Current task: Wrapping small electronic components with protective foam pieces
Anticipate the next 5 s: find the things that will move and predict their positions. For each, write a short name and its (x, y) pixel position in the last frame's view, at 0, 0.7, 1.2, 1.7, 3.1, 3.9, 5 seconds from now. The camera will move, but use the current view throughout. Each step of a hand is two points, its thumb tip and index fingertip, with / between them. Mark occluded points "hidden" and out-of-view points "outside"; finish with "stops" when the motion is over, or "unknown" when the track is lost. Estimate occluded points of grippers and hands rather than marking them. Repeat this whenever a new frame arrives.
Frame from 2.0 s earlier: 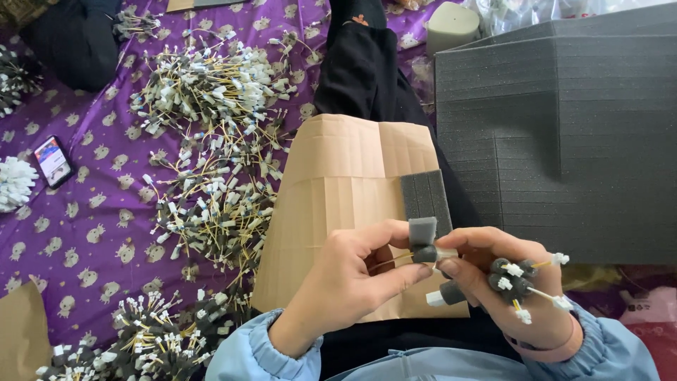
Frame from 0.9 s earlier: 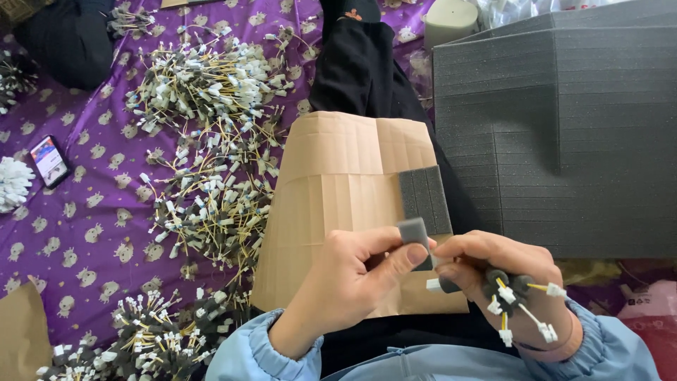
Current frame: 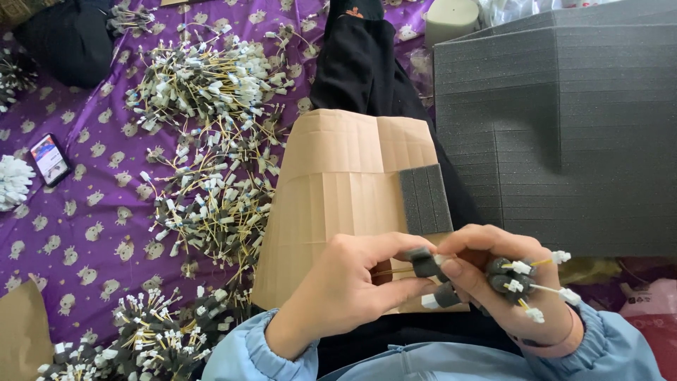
bunch of foam-wrapped wires: (508, 280) (509, 270) (487, 267) (467, 258) (553, 253) (487, 279) hidden
yellow wire with white connectors: (402, 271) (409, 268) (382, 265) hidden hidden hidden hidden
yellow wire with white connectors: hidden hidden hidden hidden (454, 230) (433, 316) hidden
grey foam strip: (408, 201) (408, 201) (408, 201) (408, 201) (408, 201) (408, 201) (432, 239)
yellow wire with white and blue connectors: hidden hidden hidden hidden (380, 271) (338, 263) (338, 263)
yellow wire with white connectors: hidden hidden hidden hidden (378, 255) (393, 293) (393, 293)
left hand: (428, 290)/(436, 260) (439, 280)/(437, 239) (331, 277)/(334, 268) (264, 207)/(267, 202) (364, 254)/(373, 248) (408, 222)/(404, 202) (379, 243)/(385, 224)
right hand: (447, 272)/(443, 254) (451, 248)/(454, 250) (449, 235)/(431, 232) (431, 268)/(417, 249) (522, 232)/(502, 239) (455, 291)/(431, 258) unknown

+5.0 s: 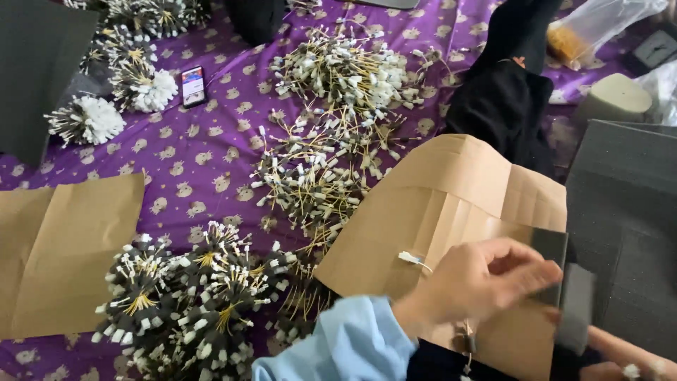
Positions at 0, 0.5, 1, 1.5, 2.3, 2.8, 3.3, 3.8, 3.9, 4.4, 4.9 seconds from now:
bunch of foam-wrapped wires: hidden (595, 374) (658, 350) outside outside outside outside outside outside outside outside
yellow wire with white connectors: hidden (505, 366) (571, 284) (583, 262) (590, 260) (582, 260) (572, 264) (565, 321) (556, 317) (575, 313) (558, 323)
grey foam strip: (575, 307) (543, 297) (507, 279) (547, 322) (541, 320) (557, 319) (548, 306) (563, 282) (544, 282) (569, 296) (569, 315)
left hand: (547, 286)/(545, 270) (555, 267)/(555, 271) (567, 273)/(570, 249) (618, 312)/(603, 306) (604, 307)/(591, 308) (595, 327)/(588, 312) (584, 325)/(586, 291) (628, 321)/(589, 291) (610, 303)/(543, 299) (622, 327)/(621, 313) (609, 354)/(617, 332)

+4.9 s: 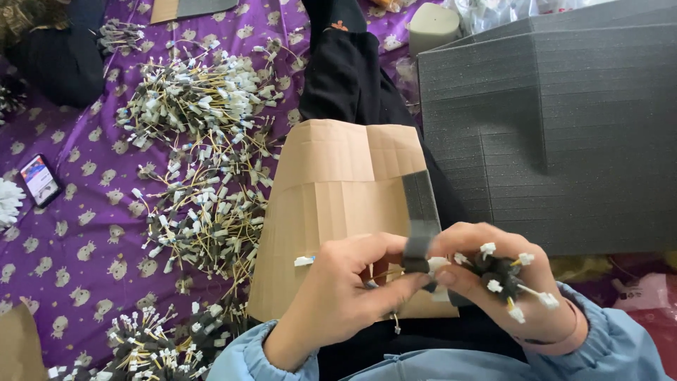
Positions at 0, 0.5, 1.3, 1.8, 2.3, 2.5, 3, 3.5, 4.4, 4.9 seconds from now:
bunch of foam-wrapped wires: (499, 275) (500, 273) (492, 277) (495, 275) (492, 277) (487, 277) (485, 265) (480, 247) (463, 299) (502, 280)
yellow wire with white connectors: (386, 275) (388, 276) (375, 274) (381, 267) (384, 275) (385, 275) (364, 256) hidden hidden hidden
grey foam strip: (418, 252) (415, 254) (411, 264) (415, 268) (416, 271) (414, 272) (420, 254) hidden hidden hidden
yellow wire with white and blue connectors: (315, 260) (315, 260) (315, 260) (315, 260) (315, 260) (315, 260) (315, 260) (315, 260) (413, 274) (448, 307)
yellow wire with white connectors: (389, 305) (389, 305) (389, 305) (389, 305) (389, 305) (389, 305) (389, 305) (389, 305) (337, 255) (382, 292)
left hand: (419, 285)/(423, 262) (417, 287)/(423, 250) (409, 292)/(416, 252) (416, 294)/(419, 259) (418, 296)/(419, 260) (407, 289)/(406, 269) (326, 279)/(324, 258) (384, 266)/(392, 242) (345, 258)/(333, 270) (441, 325)/(437, 333)
right hand: (444, 277)/(440, 249) (441, 276)/(439, 255) (437, 278)/(441, 258) (440, 272)/(443, 262) (441, 268)/(440, 263) (435, 273)/(425, 241) (446, 252)/(436, 236) (441, 252)/(427, 206) (427, 309)/(402, 290) (466, 270)/(444, 264)

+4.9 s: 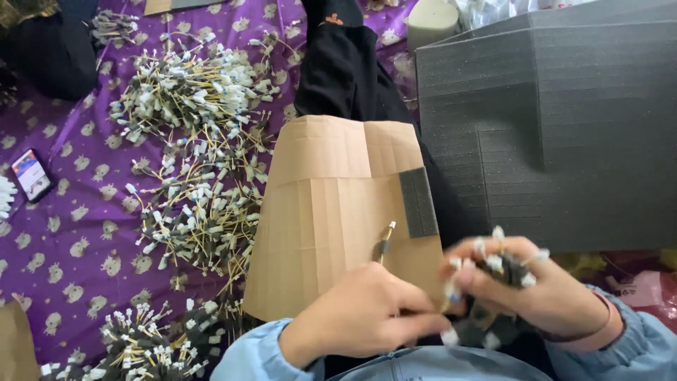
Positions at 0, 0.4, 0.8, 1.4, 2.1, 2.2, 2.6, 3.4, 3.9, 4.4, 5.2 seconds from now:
bunch of foam-wrapped wires: (499, 277) (478, 273) (479, 271) (480, 291) (486, 262) (502, 244) (534, 255) (514, 269) (519, 263) (511, 294) (516, 272)
yellow wire with white and blue connectors: (444, 305) (432, 311) (434, 311) (436, 332) (431, 274) (427, 233) (423, 200) (438, 201) (404, 228) (417, 221) (410, 242)
grey foam strip: (410, 203) (410, 203) (413, 198) (389, 206) (348, 219) (400, 253) (434, 268) (416, 278) (444, 251) (439, 233) (437, 221)
left hand: (437, 322)/(432, 330) (418, 238)/(416, 201) (415, 233)/(414, 204) (389, 219)/(398, 207) (334, 182)/(352, 186) (380, 212)/(391, 217) (441, 233)/(439, 238) (441, 234)/(436, 244) (432, 258)/(437, 247) (445, 247)/(418, 231) (435, 238)/(439, 229)
right hand: (463, 267)/(441, 261) (455, 278)/(435, 258) (456, 278)/(436, 259) (458, 298)/(425, 261) (454, 262)/(452, 257) (470, 235)/(463, 230) (482, 237)/(487, 234) (452, 262)/(463, 254) (474, 257)/(475, 251) (457, 290)/(457, 273) (459, 264)/(461, 241)

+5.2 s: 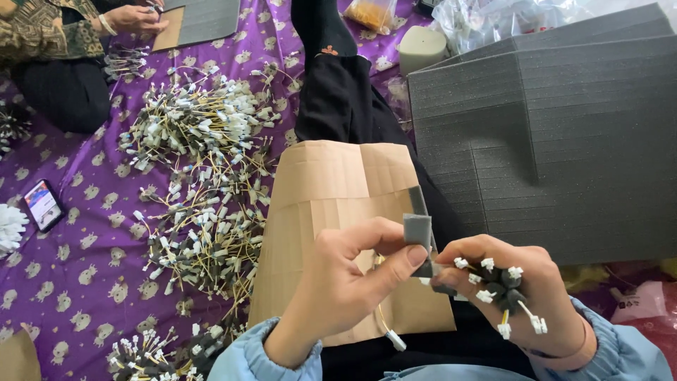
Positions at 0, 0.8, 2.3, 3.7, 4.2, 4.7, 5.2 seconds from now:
bunch of foam-wrapped wires: (499, 290) (512, 284) (512, 286) (490, 280) (471, 293) (472, 296) (471, 301)
yellow wire with white and blue connectors: (394, 265) (395, 277) (400, 289) hidden hidden hidden hidden
grey foam strip: (418, 243) (427, 261) (430, 279) hidden hidden hidden hidden
yellow wire with white connectors: (382, 312) (382, 312) (382, 312) (349, 288) (395, 307) (417, 301) (408, 308)
grey foam strip: (420, 207) (420, 207) (420, 207) (420, 207) (420, 207) (416, 211) (402, 230)
left hand: (418, 260)/(421, 250) (436, 290)/(436, 258) (432, 298)/(434, 264) (363, 312)/(365, 301) (410, 286)/(405, 289) (417, 230)/(415, 211) (413, 242)/(413, 248)
right hand: (446, 284)/(446, 261) (458, 284)/(454, 257) (459, 278)/(452, 269) (460, 278)/(442, 271) (442, 301)/(433, 292) (470, 303)/(438, 286) (469, 311)/(421, 269)

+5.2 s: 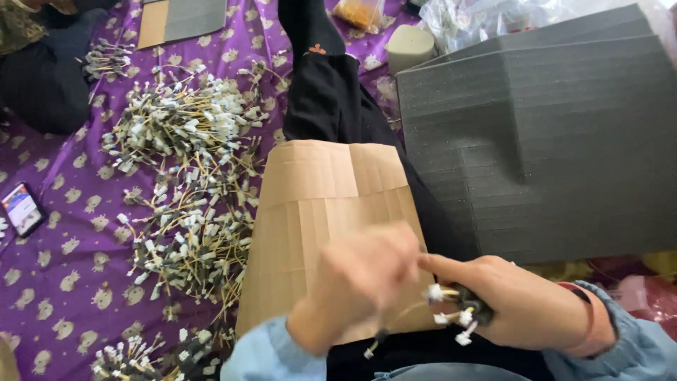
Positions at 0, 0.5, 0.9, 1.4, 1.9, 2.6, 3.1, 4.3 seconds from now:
bunch of foam-wrapped wires: (465, 307) (472, 324) (495, 264) (470, 284) (472, 285) (464, 285) (472, 299) (442, 295)
yellow wire with white connectors: (402, 315) (403, 319) (398, 246) (371, 253) (372, 250) (348, 251) (372, 256) (360, 290)
grey foam strip: (401, 242) (386, 287) (340, 303) (387, 299) (390, 296) (382, 280) (396, 242) (360, 261)
left hand: (407, 249)/(407, 256) (376, 293)/(384, 286) (360, 288)/(364, 258) (399, 276)/(385, 232) (403, 273)/(391, 234) (399, 290)/(390, 218) (376, 285)/(359, 241) (360, 274)/(374, 273)
right hand: (463, 316)/(416, 274) (449, 335)/(424, 311) (459, 252)/(445, 234) (424, 278)/(426, 257) (422, 278)/(426, 257) (430, 270)/(427, 266) (425, 295)/(416, 280) (400, 293)/(395, 274)

